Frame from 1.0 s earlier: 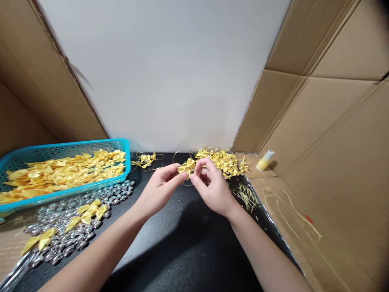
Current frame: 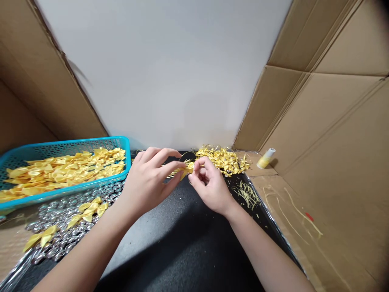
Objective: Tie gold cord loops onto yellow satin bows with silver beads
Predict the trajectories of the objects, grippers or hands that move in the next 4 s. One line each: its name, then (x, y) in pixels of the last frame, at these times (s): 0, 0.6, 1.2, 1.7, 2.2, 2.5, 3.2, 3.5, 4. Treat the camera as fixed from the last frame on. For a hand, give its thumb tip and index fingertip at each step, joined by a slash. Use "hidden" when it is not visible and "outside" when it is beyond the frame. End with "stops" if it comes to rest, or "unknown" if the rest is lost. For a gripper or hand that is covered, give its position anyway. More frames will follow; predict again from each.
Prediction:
yellow satin bow with gold cord and silver bead: (189, 168) (174, 212) (195, 205) (190, 202) (180, 201) (184, 207) (184, 169) (188, 172) (188, 172)
left hand: (181, 171)/(184, 169) (176, 165)/(175, 166) (191, 199)/(193, 197) (188, 194)/(187, 198) (180, 195)/(186, 198) (182, 201)/(185, 204) (178, 167)/(175, 173) (185, 173)/(183, 170) (185, 174)/(181, 176)
right hand: (189, 176)/(195, 174) (193, 173)/(199, 171) (194, 171)/(199, 168) (195, 169)/(200, 166) (195, 167)/(197, 164) (195, 167)/(196, 165) (195, 169)/(193, 174) (195, 169)/(193, 171) (203, 162)/(201, 167)

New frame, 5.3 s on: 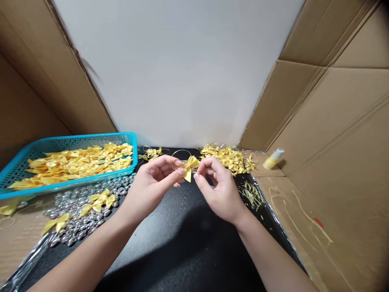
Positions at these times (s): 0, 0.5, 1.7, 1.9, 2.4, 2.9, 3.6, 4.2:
left hand: (186, 171)/(182, 170) (189, 175)/(184, 171) (187, 169)/(184, 172) (185, 168)/(182, 174) (186, 169)/(183, 174) (186, 174)/(181, 179) (189, 175)/(184, 183) (184, 175)/(180, 182)

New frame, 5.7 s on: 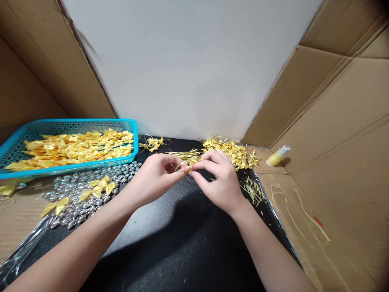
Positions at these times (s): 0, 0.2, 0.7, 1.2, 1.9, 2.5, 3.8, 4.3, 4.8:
yellow satin bow with gold cord and silver bead: (190, 168) (190, 169) (190, 172) (191, 173) (191, 175) (192, 179) (192, 169) (193, 173) (194, 177)
left hand: (192, 169)/(184, 177) (190, 170)/(183, 178) (192, 171)/(180, 180) (192, 173)/(188, 180) (189, 174)/(188, 179) (192, 176)/(186, 183) (188, 172)/(186, 175) (190, 177)/(188, 181) (191, 181)/(189, 185)
right hand: (193, 170)/(192, 171) (191, 170)/(192, 171) (193, 167)/(192, 171) (196, 164)/(192, 170) (195, 172)/(192, 175) (190, 170)/(190, 177) (206, 161)/(207, 162) (212, 153)/(212, 155) (226, 147)/(227, 144)

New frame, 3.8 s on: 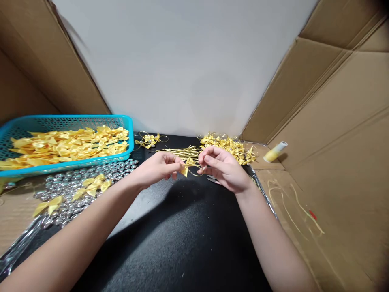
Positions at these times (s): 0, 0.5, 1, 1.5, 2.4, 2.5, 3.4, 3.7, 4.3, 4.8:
yellow satin bow with gold cord and silver bead: (188, 165) (189, 170) (191, 174) (191, 177) (196, 173) (196, 174) (193, 176) (192, 173) (192, 165) (182, 159)
left hand: (184, 169)/(182, 172) (186, 174)/(185, 178) (188, 178)/(186, 182) (187, 181)/(185, 185) (197, 175)/(190, 180) (195, 177)/(190, 181) (190, 176)/(186, 181) (189, 174)/(187, 178) (192, 167)/(189, 170) (185, 158)/(180, 160)
right hand: (202, 158)/(203, 159) (208, 149)/(208, 151) (222, 142)/(224, 140) (247, 133)/(248, 130) (254, 130)/(244, 136) (255, 130)/(244, 138) (242, 137)/(240, 143) (238, 139)/(237, 144) (197, 161)/(201, 164) (206, 157)/(208, 151)

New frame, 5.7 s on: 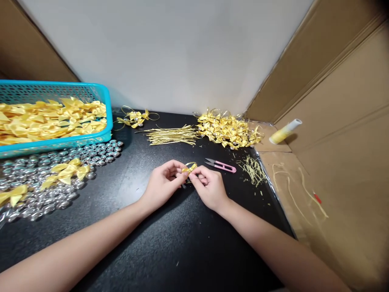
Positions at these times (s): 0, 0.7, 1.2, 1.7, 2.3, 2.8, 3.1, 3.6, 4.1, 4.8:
yellow satin bow with gold cord and silver bead: (190, 170) (189, 174) (189, 170) (183, 170) (175, 182) (186, 184) (193, 192) (179, 185) (181, 187) (184, 190)
left hand: (191, 173)/(186, 172) (189, 175)/(182, 177) (187, 169)/(183, 171) (182, 163)/(178, 167) (183, 154)/(181, 170) (196, 174)/(198, 175) (199, 176)/(196, 184) (192, 173)/(194, 179) (195, 178)/(199, 183) (192, 175)/(195, 183)
right hand: (190, 176)/(191, 181) (192, 180)/(197, 186) (199, 171)/(199, 170) (211, 160)/(205, 156) (214, 148)/(212, 146) (193, 174)/(189, 172) (199, 159)/(195, 156) (193, 169)/(192, 168) (196, 170)/(191, 170) (196, 173)/(190, 177)

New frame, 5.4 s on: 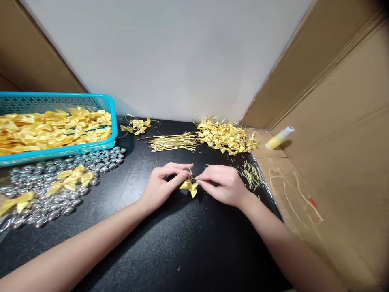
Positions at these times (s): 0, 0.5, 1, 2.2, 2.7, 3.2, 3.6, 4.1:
yellow satin bow with gold cord and silver bead: (190, 187) (202, 180) (204, 179) (205, 177) (205, 178) (206, 178) stops
left hand: (189, 174)/(192, 179) (188, 192)/(193, 193) (205, 177)/(204, 177) (203, 173)/(202, 178) (206, 173)/(202, 177) (205, 176)/(200, 180) stops
right hand: (199, 181)/(194, 186) (209, 184)/(207, 187) (203, 176)/(202, 179) (204, 156)/(206, 158) (204, 153)/(206, 154) stops

